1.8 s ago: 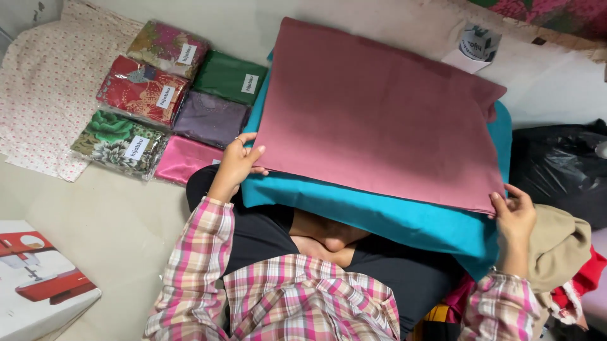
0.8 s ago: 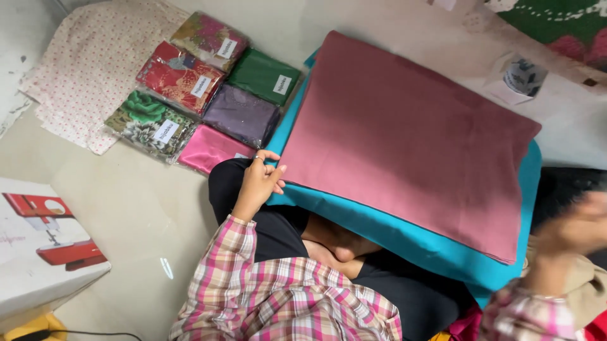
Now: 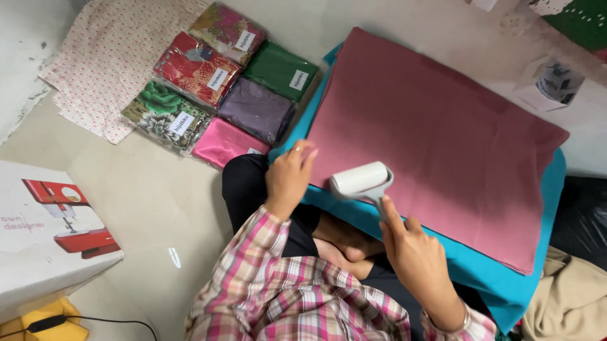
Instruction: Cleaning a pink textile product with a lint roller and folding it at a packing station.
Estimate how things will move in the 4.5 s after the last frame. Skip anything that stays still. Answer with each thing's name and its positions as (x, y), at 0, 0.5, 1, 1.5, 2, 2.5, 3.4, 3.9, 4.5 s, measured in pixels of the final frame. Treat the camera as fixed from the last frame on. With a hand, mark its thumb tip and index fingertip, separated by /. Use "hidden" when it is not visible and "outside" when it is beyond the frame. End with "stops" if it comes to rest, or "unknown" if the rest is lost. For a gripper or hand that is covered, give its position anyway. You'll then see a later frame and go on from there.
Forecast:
white lint roller with grey handle: (365, 186) (383, 175) (443, 156) (517, 165) (525, 192) (518, 261) (357, 159) (526, 252) (345, 127)
left hand: (314, 155)/(309, 151) (348, 145)/(342, 128) (362, 164)/(346, 127) (362, 167)/(347, 124) (358, 163)/(346, 125) (356, 163)/(344, 126) (335, 146)/(325, 114) (357, 163)/(344, 128) (331, 145)/(311, 113)
right hand: (382, 221)/(385, 193) (388, 212)/(395, 185) (437, 191)/(451, 173) (497, 199)/(519, 186) (507, 225)/(529, 213) (529, 314)/(541, 291) (401, 170)/(384, 155) (571, 298)/(565, 266) (383, 153)/(368, 132)

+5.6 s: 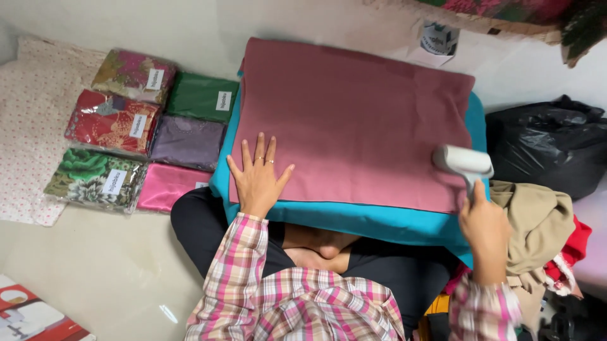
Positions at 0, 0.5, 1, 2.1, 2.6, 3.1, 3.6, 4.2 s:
dusty pink cloth: (353, 128) (353, 128) (353, 128) (364, 130) (364, 189) (357, 161) (352, 134) (353, 135)
white lint roller with grey handle: (465, 166) (507, 170) outside (569, 122) (569, 122) (569, 122) (569, 122) hidden
left hand: (292, 167)/(272, 137) (290, 166)/(271, 137) (275, 158)/(248, 137) (255, 199)/(248, 168) (212, 260)/(228, 256) (220, 233)/(221, 240) (244, 93)/(245, 98) (244, 170)/(222, 176)
right hand: (465, 200)/(477, 185) (520, 204)/(533, 185) outside/(605, 86) (481, 209)/(491, 184) unknown

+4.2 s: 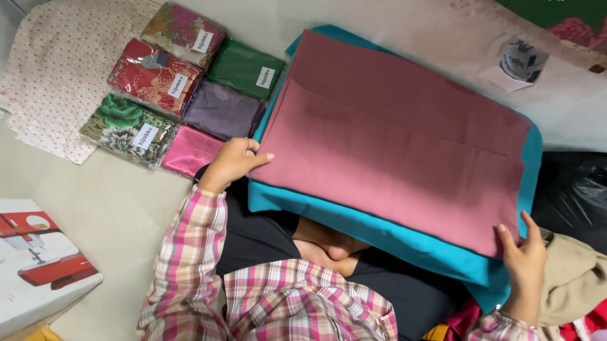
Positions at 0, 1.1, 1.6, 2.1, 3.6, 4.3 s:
dusty pink cloth: (394, 144) (393, 151) (391, 157) (390, 156) (390, 149) (390, 149)
white lint roller with grey handle: hidden hidden hidden hidden (339, 180) (392, 163)
left hand: (272, 155)/(250, 157) (252, 176)/(251, 162) (252, 169)/(247, 155) (252, 170)/(248, 160) (306, 147)/(305, 128) (318, 157)/(305, 125)
right hand: (502, 226)/(523, 212) (507, 250)/(521, 241) unknown

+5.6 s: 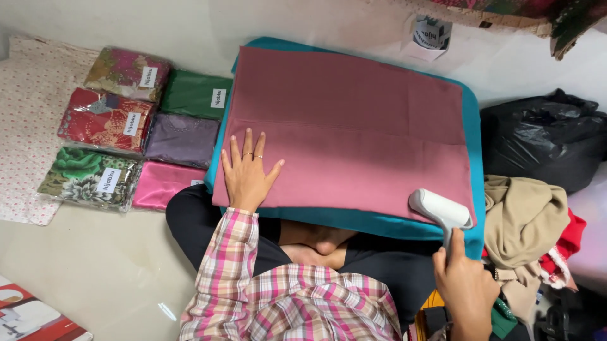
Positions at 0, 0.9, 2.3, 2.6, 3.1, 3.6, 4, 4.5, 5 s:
white lint roller with grey handle: (443, 214) (433, 108) (367, 106) (337, 68) (251, 60) (288, 168) (370, 140) (445, 162) (463, 192)
left hand: (281, 162)/(262, 133) (282, 163)/(262, 133) (285, 163)/(264, 133) (286, 163)/(264, 133) (281, 156)/(256, 132) (252, 152)/(247, 127) (287, 162)/(264, 132) (290, 167)/(262, 130) (291, 169)/(263, 133)
right hand: (441, 248)/(458, 227) (437, 130)/(447, 118) (370, 129)/(380, 116) (340, 99)/(347, 80) (263, 88)/(264, 68) (309, 212)/(300, 182) (370, 179)/(380, 155) (438, 197)/(454, 177) (453, 226)/(467, 209)

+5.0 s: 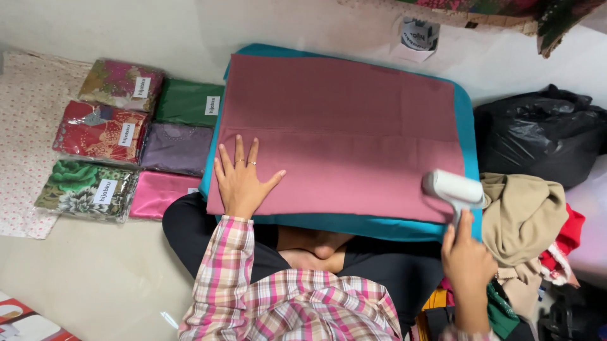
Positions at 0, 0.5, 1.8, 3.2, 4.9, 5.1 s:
white lint roller with grey handle: (457, 193) (417, 133) (392, 74) (262, 136) outside outside
left hand: (284, 176)/(255, 141) (282, 177)/(254, 141) (284, 175)/(256, 140) (246, 160)/(225, 137) (278, 171)/(253, 140) (276, 169)/(254, 140)
right hand: (449, 228)/(462, 210) (419, 165)/(428, 150) (395, 104)/(403, 86) (278, 159)/(280, 139) outside (566, 97)/outside

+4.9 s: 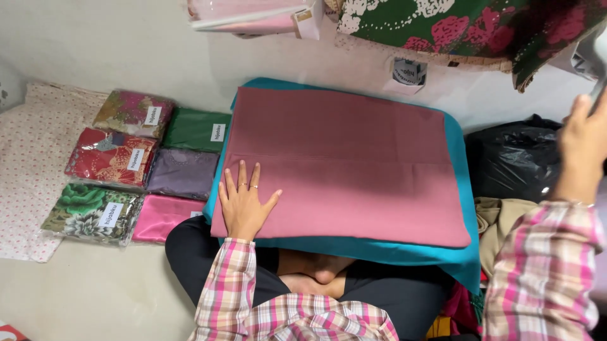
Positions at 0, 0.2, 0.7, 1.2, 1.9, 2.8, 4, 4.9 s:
dusty pink cloth: (340, 166) (340, 166) (348, 172) (349, 171) (346, 196) (378, 197) (351, 178) (349, 179)
white lint roller with grey handle: (590, 59) (583, 87) (542, 135) stops
left hand: (279, 192)/(256, 163) (278, 191)/(257, 163) (260, 113)/(268, 96) (255, 103)/(255, 97) (233, 214)/(234, 206) (216, 185)/(219, 183) (239, 206)/(237, 207) (288, 168)/(278, 146)
right hand: (586, 97)/(605, 82) (546, 124)/(592, 112) (445, 132)/(457, 129) (432, 114)/(443, 111) (476, 221)/(468, 218) (547, 203)/(545, 205) (470, 225)/(470, 218) (325, 169)/(335, 147)

